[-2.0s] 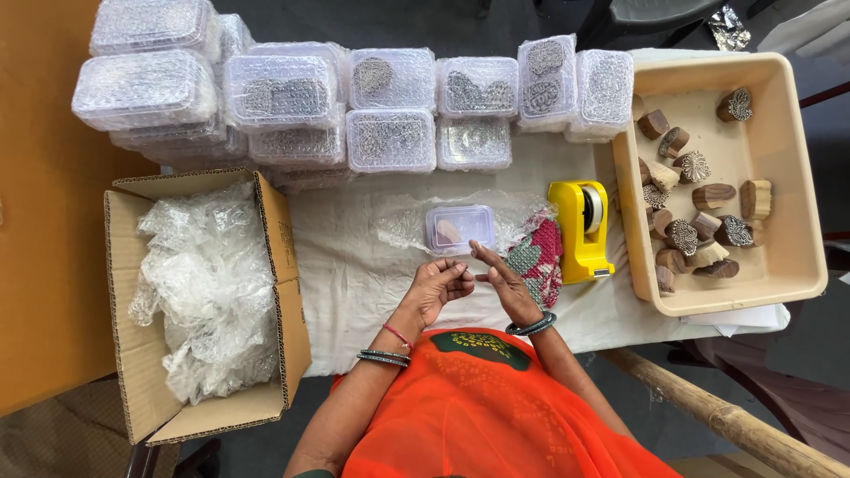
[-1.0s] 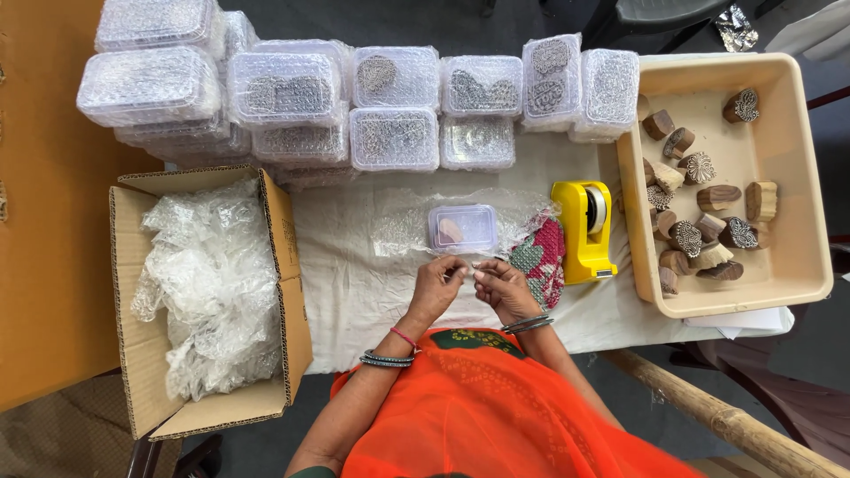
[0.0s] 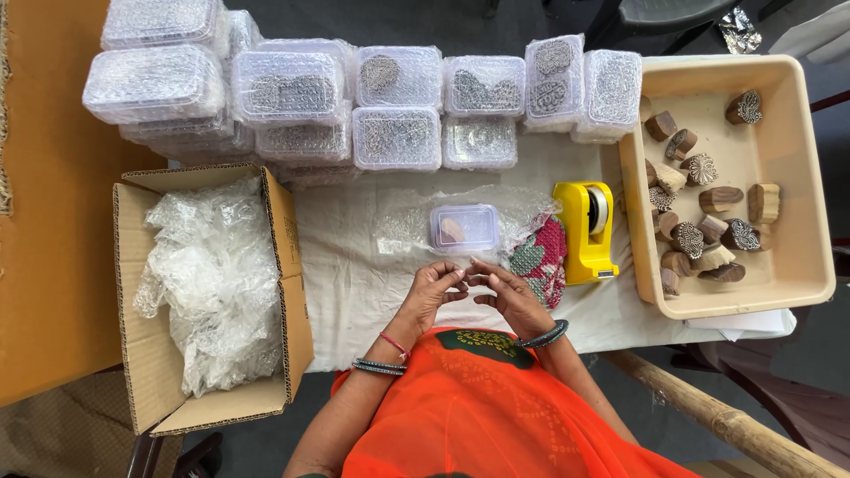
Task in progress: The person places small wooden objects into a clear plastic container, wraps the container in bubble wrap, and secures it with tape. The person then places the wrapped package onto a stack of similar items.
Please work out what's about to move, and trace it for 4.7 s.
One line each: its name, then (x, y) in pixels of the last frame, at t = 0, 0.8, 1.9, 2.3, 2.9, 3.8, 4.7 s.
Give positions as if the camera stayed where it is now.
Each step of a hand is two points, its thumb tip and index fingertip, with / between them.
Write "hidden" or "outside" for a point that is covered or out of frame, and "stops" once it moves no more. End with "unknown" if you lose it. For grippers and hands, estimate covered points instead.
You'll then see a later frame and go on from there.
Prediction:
piece of clear tape: (466, 275) (446, 281) (453, 277) (490, 259) hidden hidden hidden
left hand: (459, 272)/(462, 274) (433, 276)/(435, 281) (446, 272)/(447, 279) (440, 256)/(434, 241) (455, 245)/(450, 240) (444, 210)/(448, 210) (450, 246)/(449, 219)
right hand: (493, 278)/(474, 263) (503, 259)/(492, 244) (462, 279)/(459, 285) (493, 261)/(490, 260) (479, 260)/(488, 233) (456, 250)/(483, 215) (458, 246)/(483, 210)

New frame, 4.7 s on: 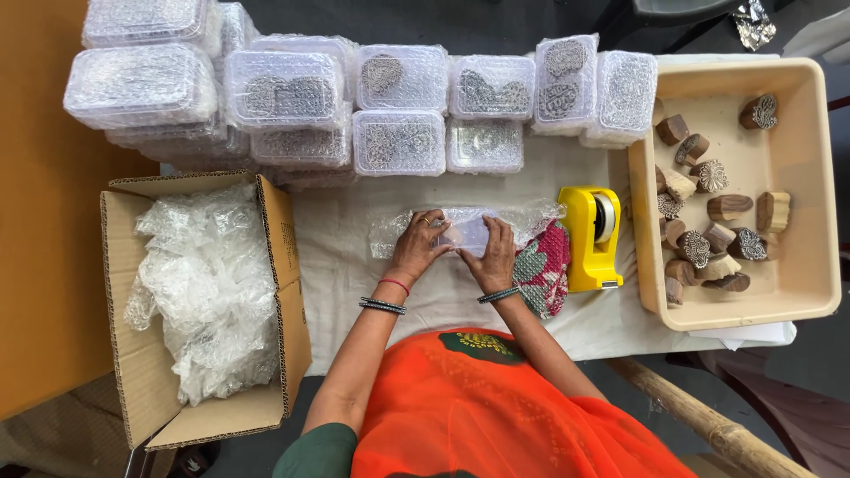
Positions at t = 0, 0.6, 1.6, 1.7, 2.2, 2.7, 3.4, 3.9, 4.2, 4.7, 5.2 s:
piece of clear tape: hidden (455, 226) (453, 240) stops
right hand: (459, 251)/(486, 216) (453, 217)/(454, 226) (455, 234)/(460, 239) (454, 233)/(460, 238) (453, 239)/(457, 246) (454, 249)/(463, 250) (448, 246)/(452, 244) (456, 256)/(461, 242) (467, 235)/(460, 242) (461, 234)/(462, 245) (456, 243)/(457, 251)

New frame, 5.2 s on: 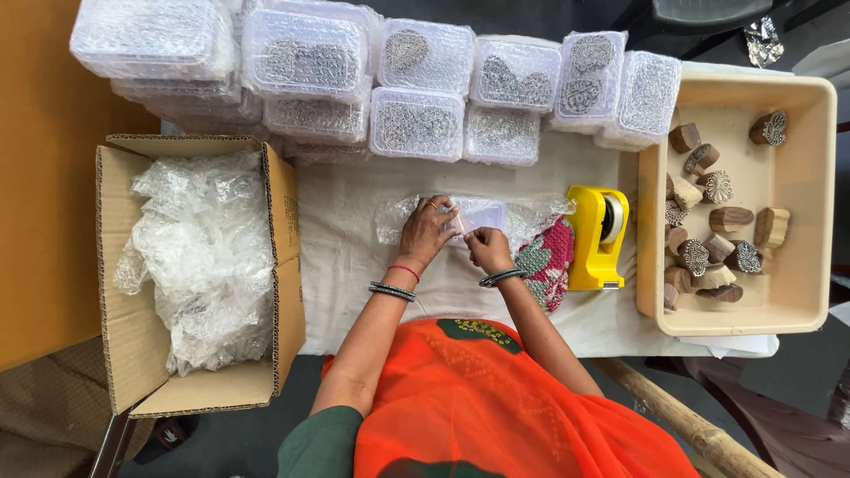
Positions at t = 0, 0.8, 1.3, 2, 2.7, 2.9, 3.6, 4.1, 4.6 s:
bubble wrap sheet: (470, 218) (472, 220) (473, 224) (473, 223) (467, 220) (465, 221) (463, 219) (461, 219) (446, 219)
left hand: (458, 234)/(458, 210) (447, 223)/(458, 214) (456, 218)/(457, 203) (492, 245)/(495, 205) (494, 240)/(498, 200) (492, 240)/(499, 207) (494, 238)/(498, 208) (494, 239)/(498, 209) (491, 237)/(490, 218)
right hand: (465, 234)/(465, 242) (462, 243)/(480, 257) (505, 269)/(517, 272) (502, 226)/(507, 224) (498, 225)/(503, 208) (504, 224)/(507, 212) (525, 222)/(535, 203) (538, 213)/(537, 205) (498, 217)/(496, 207)

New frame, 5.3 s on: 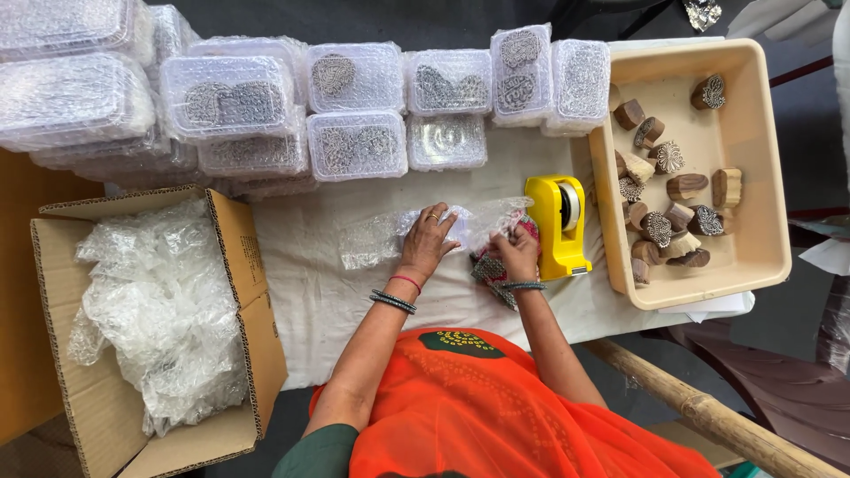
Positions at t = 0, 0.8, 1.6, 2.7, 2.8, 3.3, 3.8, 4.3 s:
bubble wrap sheet: (433, 231) (432, 232) (431, 232) (407, 237) (408, 236) (407, 238) (415, 244) (410, 245)
left hand: (457, 246)/(455, 214) (457, 247)/(457, 215) (457, 247)/(456, 215) (437, 242)/(449, 200) (438, 245)/(452, 207) (442, 230)/(442, 222) (431, 237)/(422, 222) (441, 262)/(436, 239)
right hand: (491, 235)/(495, 231) (472, 226)/(475, 222) (475, 217)/(502, 214) (446, 252)/(441, 237) (447, 250)/(441, 238) (455, 258)/(449, 254) (457, 255)/(449, 242) (462, 252)/(456, 226)

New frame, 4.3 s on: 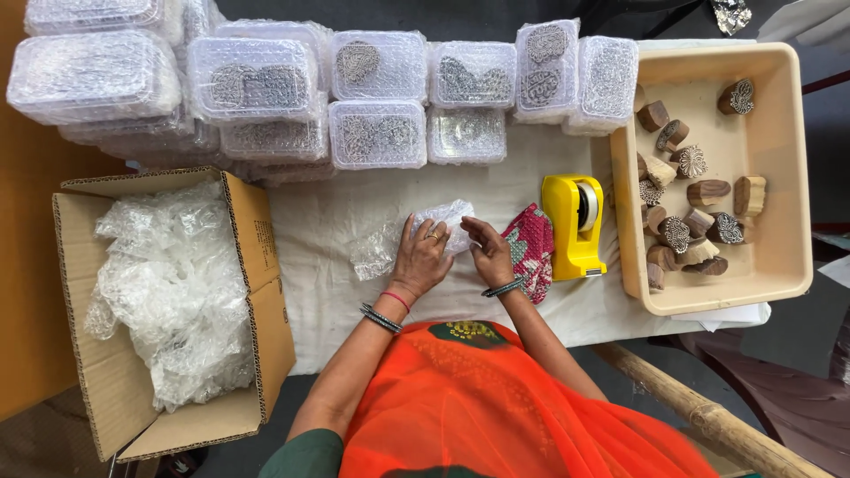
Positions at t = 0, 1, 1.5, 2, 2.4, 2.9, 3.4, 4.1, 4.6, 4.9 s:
piece of clear tape: hidden hidden hidden hidden hidden hidden (586, 253) (586, 273) (573, 277) (509, 241)
left hand: (451, 253)/(447, 230) (450, 262)/(449, 227) (450, 257)/(449, 224) (448, 267)/(448, 227) (451, 269)/(449, 229) (448, 268)/(446, 229) (440, 263)/(448, 228) (438, 260)/(448, 228) (434, 255)/(447, 228) (431, 254)/(450, 227)
right hand: (473, 245)/(468, 218) (459, 230)/(469, 222) (456, 210)/(449, 195) (455, 231)/(453, 213) (464, 236)/(460, 217) (602, 242)/(601, 236) (586, 246)/(584, 247) (585, 277)/(582, 280) (572, 280)/(573, 288) (509, 244)/(515, 250)

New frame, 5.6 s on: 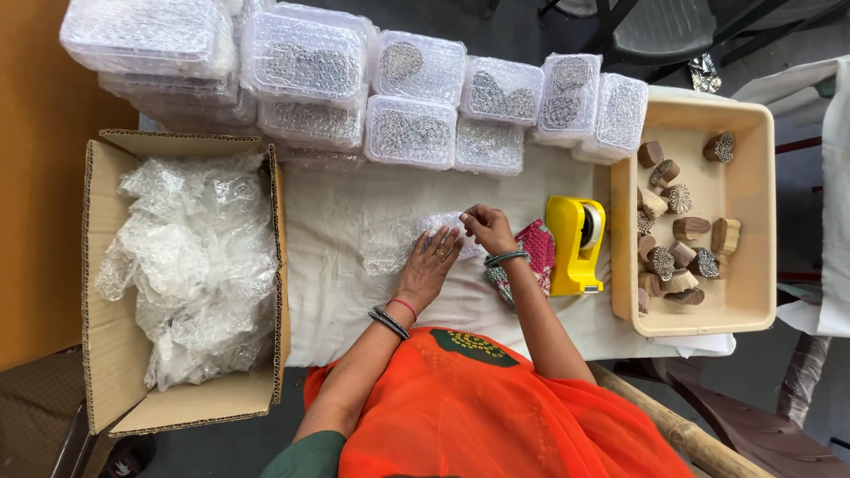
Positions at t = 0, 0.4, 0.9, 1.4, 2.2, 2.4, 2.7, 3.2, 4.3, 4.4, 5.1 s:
left hand: (439, 263)/(461, 238) (440, 263)/(461, 237) (447, 272)/(461, 238) (442, 268)/(461, 237) (438, 264)/(462, 237) (439, 266)/(462, 238) (448, 274)/(462, 238) (445, 272)/(461, 238) (458, 277)/(462, 234) stops
right hand: (462, 217)/(462, 221) (470, 228)/(475, 233) (481, 224)/(469, 218) (474, 233)/(472, 219) (483, 248)/(472, 239) (483, 248)/(473, 237) (480, 246)/(477, 230) (479, 247)/(473, 235) (479, 247)/(472, 230) (479, 248)/(472, 231) (487, 249)/(471, 234)

